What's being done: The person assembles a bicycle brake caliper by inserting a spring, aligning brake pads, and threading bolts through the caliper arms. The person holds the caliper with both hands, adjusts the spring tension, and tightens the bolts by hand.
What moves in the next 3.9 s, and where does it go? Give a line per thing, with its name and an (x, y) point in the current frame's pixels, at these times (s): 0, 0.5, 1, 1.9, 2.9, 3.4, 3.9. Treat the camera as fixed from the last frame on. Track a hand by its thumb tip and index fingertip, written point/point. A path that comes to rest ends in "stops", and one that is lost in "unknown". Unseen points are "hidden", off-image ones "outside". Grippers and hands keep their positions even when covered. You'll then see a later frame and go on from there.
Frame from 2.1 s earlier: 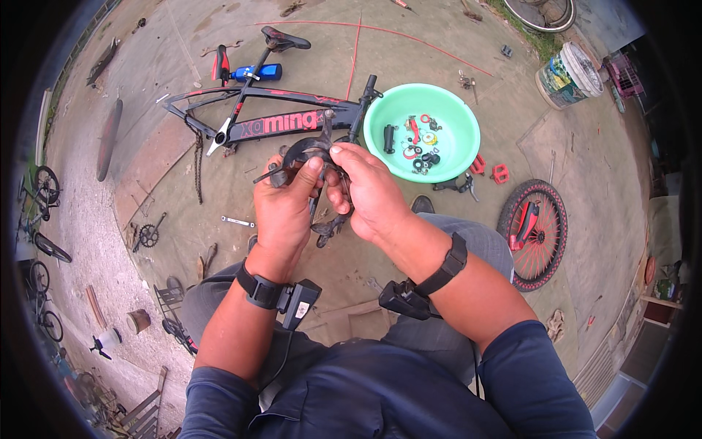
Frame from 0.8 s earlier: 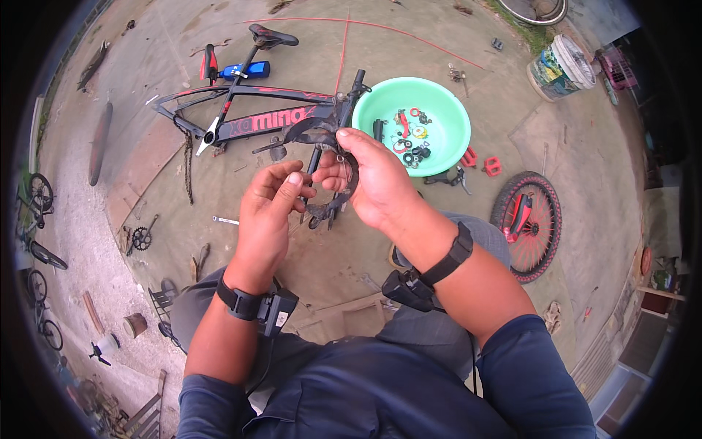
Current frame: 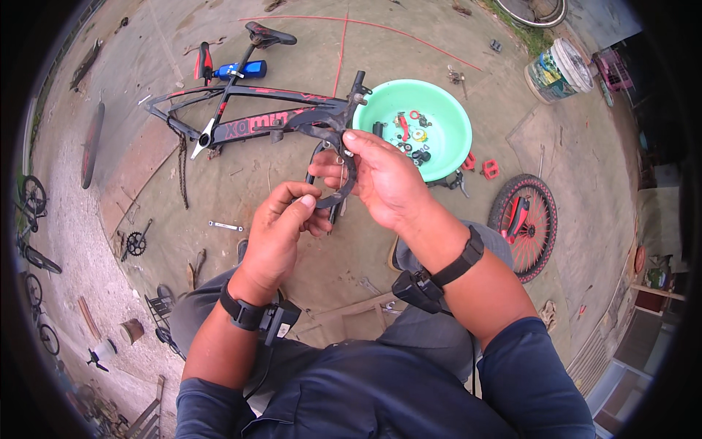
black bicycle brake caliper: (336, 149) (331, 149) (330, 150) (316, 169) (312, 175) stops
left hand: (307, 198)/(318, 193) (298, 198)/(310, 201) (291, 196)/(307, 203) (248, 171)/(250, 152) (258, 175)/(272, 161) (249, 171)/(271, 160) (245, 170)/(268, 159)
right hand: (352, 133)/(336, 137) (345, 137)/(331, 144) (343, 140)/(327, 148) (331, 159)/(316, 166) (325, 166)/(316, 179) stops

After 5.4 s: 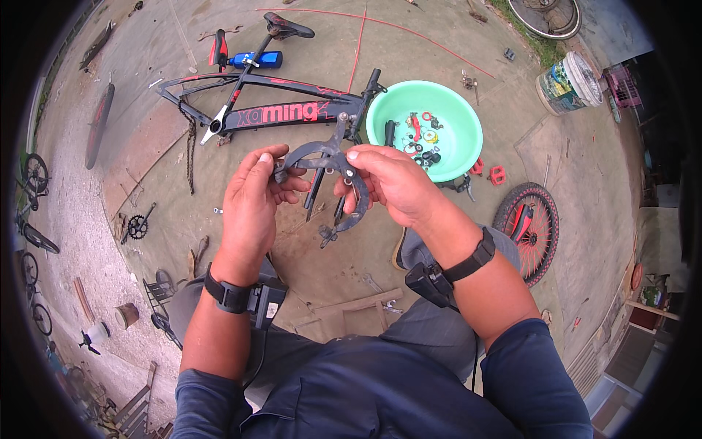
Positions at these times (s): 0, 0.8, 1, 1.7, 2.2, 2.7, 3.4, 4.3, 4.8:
black bicycle brake caliper: (335, 165) (333, 166) (338, 171) (370, 227) (365, 239) (360, 242) (360, 247) (363, 259) (358, 246)
right hand: (354, 153)/(340, 168) (352, 165)/(339, 163) (362, 169)/(344, 159) (391, 218)/(367, 197) (387, 231)/(363, 214) (382, 232)/(359, 222) (381, 239)/(361, 229) (382, 248)/(358, 234) (367, 238)/(344, 197)

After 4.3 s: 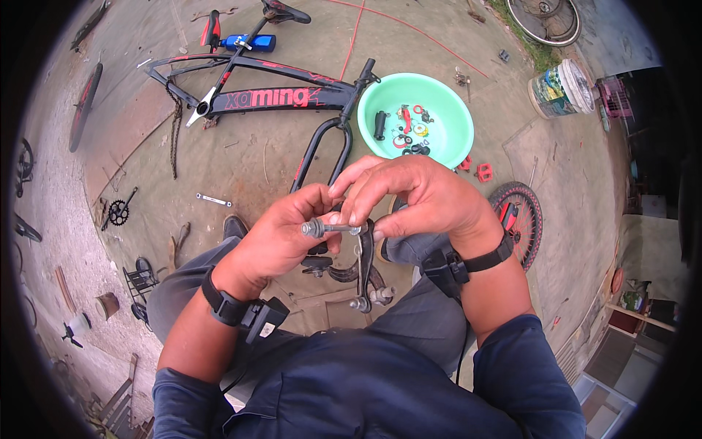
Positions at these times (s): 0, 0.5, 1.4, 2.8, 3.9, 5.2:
black bicycle brake caliper: (360, 250) (355, 236) (332, 191) (340, 183) stops
left hand: (344, 219)/(349, 205) (330, 205)/(339, 199) (282, 174)/(295, 167) (283, 173)/(295, 161) (286, 177)/(297, 167) (279, 175)/(291, 165)
right hand: (381, 239)/(358, 224) (367, 227)/(345, 183) (376, 182)/(330, 169) (375, 166)/(351, 151) (373, 170)/(355, 155) (367, 176)/(353, 154)

